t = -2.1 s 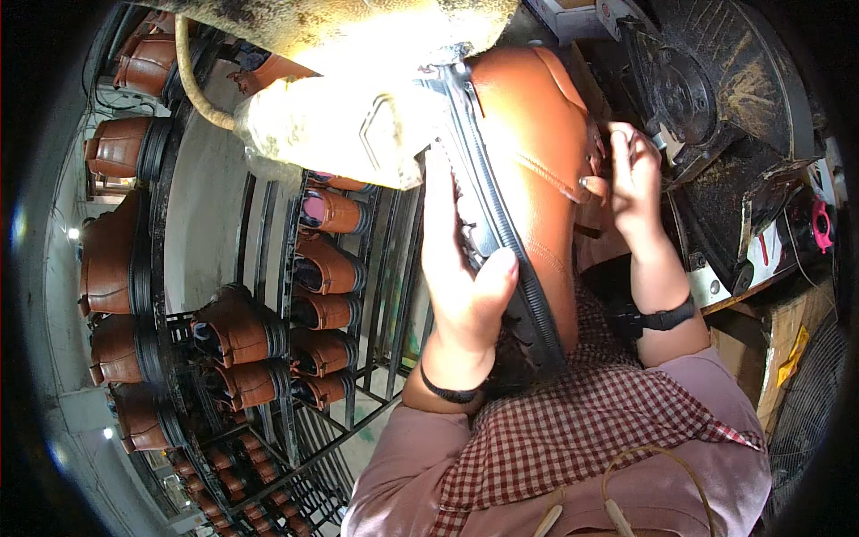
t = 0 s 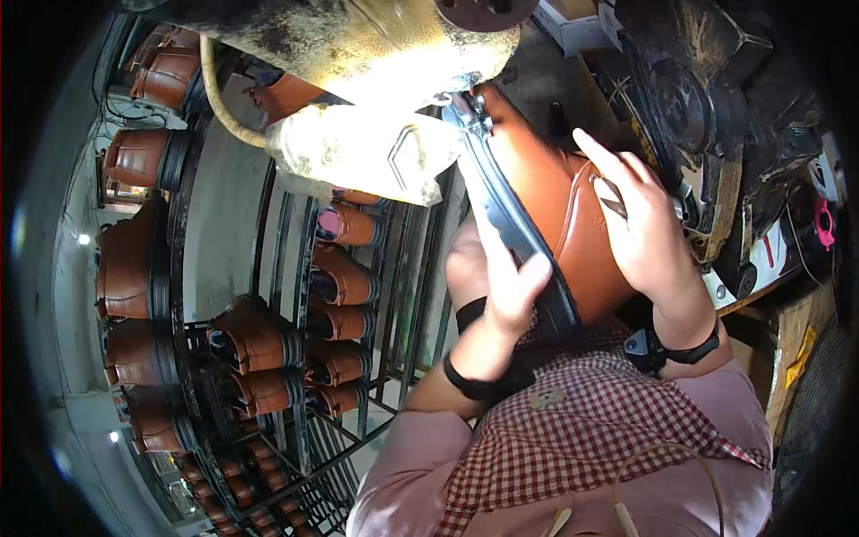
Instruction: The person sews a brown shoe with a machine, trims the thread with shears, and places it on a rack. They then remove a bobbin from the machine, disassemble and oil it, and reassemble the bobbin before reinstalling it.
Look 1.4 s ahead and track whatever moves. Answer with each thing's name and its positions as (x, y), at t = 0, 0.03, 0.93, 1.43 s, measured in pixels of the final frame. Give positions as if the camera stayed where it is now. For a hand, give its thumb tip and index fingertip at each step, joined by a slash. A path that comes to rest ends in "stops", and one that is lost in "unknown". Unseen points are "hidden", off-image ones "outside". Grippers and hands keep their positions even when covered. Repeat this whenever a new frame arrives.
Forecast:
brown leather shoe with black sole: (548, 215) (545, 211) (522, 172) (523, 150)
small thread shears with blue handle: (612, 200) (611, 195) (621, 209) (658, 221)
left hand: (534, 253)/(474, 170) (552, 271)/(481, 190) (446, 154)/(423, 110) (453, 125)/(453, 100)
right hand: (607, 193)/(583, 132) (607, 190)/(581, 130) (603, 181)/(580, 139) (678, 236)/(649, 195)

